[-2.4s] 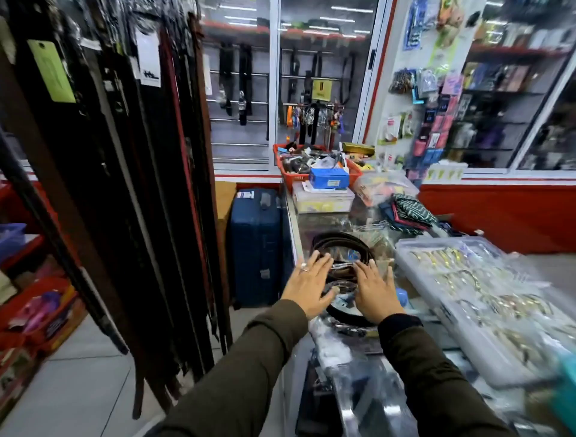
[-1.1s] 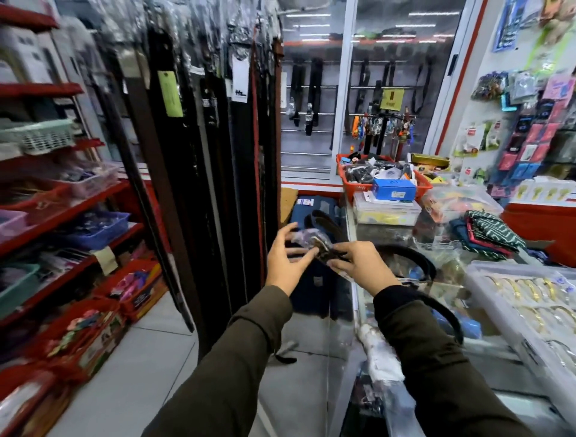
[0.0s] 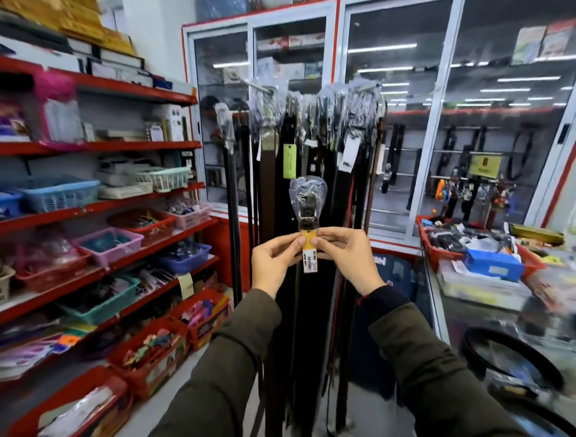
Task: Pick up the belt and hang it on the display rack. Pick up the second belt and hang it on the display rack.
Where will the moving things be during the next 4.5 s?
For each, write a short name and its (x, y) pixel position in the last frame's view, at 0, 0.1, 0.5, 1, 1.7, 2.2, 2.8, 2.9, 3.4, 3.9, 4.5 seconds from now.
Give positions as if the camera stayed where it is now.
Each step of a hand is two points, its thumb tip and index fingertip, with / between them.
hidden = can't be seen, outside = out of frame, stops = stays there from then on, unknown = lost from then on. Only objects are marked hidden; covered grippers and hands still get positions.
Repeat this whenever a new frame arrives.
black belt with wrapped buckle and yellow barcode tag: (308, 311) (297, 290) (258, 222) (236, 210) (250, 231) (252, 242) stops
dark brown belt with silver buckle and yellow-white tag: (536, 416) (536, 416) (536, 416) (536, 416) (536, 416) (536, 416) (536, 416) (536, 416) outside (517, 420) (406, 354)
left hand: (301, 241)/(302, 237) (289, 222)/(290, 216) (243, 136)/(245, 134) (229, 109)/(233, 108) (249, 155)/(241, 134) (327, 253)/(320, 222) (492, 432)/(487, 384) outside/(512, 412) outside (471, 398)/(466, 357) (389, 333)/(381, 325)
right hand: (312, 239)/(313, 231) (301, 219)/(301, 212) (257, 136)/(258, 130) (246, 108)/(243, 109) (278, 157)/(275, 142) (353, 247)/(361, 218) (528, 435)/(532, 402) outside/(540, 432) outside (502, 434)/(491, 417) (392, 351)/(405, 327)

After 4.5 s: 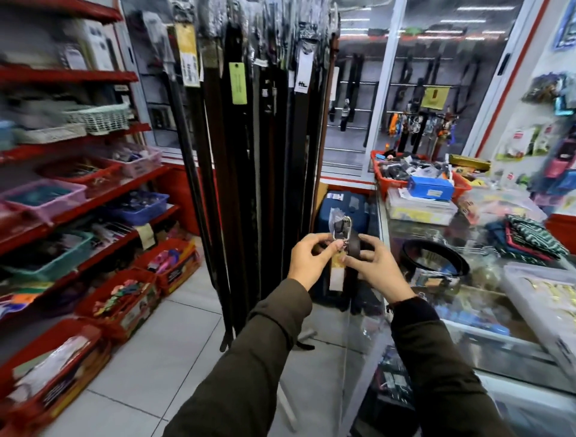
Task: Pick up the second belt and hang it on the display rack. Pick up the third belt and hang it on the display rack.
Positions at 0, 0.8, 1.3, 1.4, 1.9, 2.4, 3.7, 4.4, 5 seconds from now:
dark brown belt with silver buckle and yellow-white tag: (347, 248) (261, 214) (195, 160) (191, 155) (196, 154) (212, 168) stops
black belt with wrapped silver buckle and orange tag: (434, 262) (434, 262) (434, 262) (434, 262) (434, 262) (434, 262) (434, 257) (387, 245) (346, 246)
left hand: (337, 243)/(332, 239) (247, 137)/(251, 133) (165, 30)/(170, 30) (160, 25)/(166, 25) (172, 40)/(178, 47) (244, 133)/(234, 102) (421, 278)/(424, 265) (376, 249)/(371, 225) (333, 212)/(329, 210)
right hand: (340, 257)/(352, 239) (261, 124)/(259, 123) (183, 24)/(186, 26) (177, 18)/(182, 20) (186, 37)/(189, 37) (269, 135)/(282, 108) (446, 283)/(436, 270) (382, 253)/(386, 258) (341, 222)/(341, 217)

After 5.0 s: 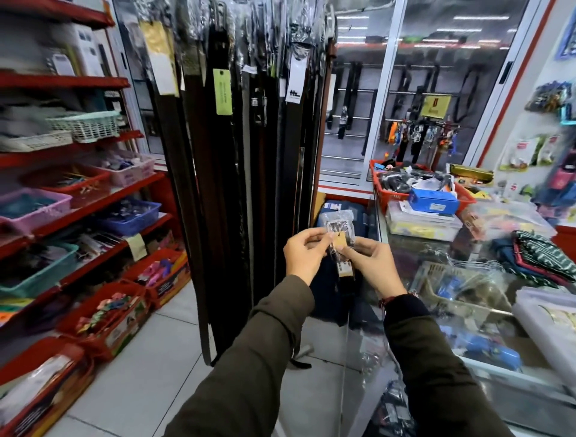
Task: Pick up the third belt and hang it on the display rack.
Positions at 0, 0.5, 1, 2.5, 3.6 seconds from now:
black belt with wrapped silver buckle and orange tag: (345, 275) (312, 257) (305, 177) (293, 122) (293, 122)
left hand: (330, 235)/(326, 232) (314, 178)/(311, 177) (309, 75)/(304, 65) (298, 53)/(292, 10) (153, 52)/(145, 8)
right hand: (338, 247)/(339, 240) (322, 194)/(323, 185) (326, 76)/(330, 67) (306, 59)/(311, 13) (175, 70)/(166, 16)

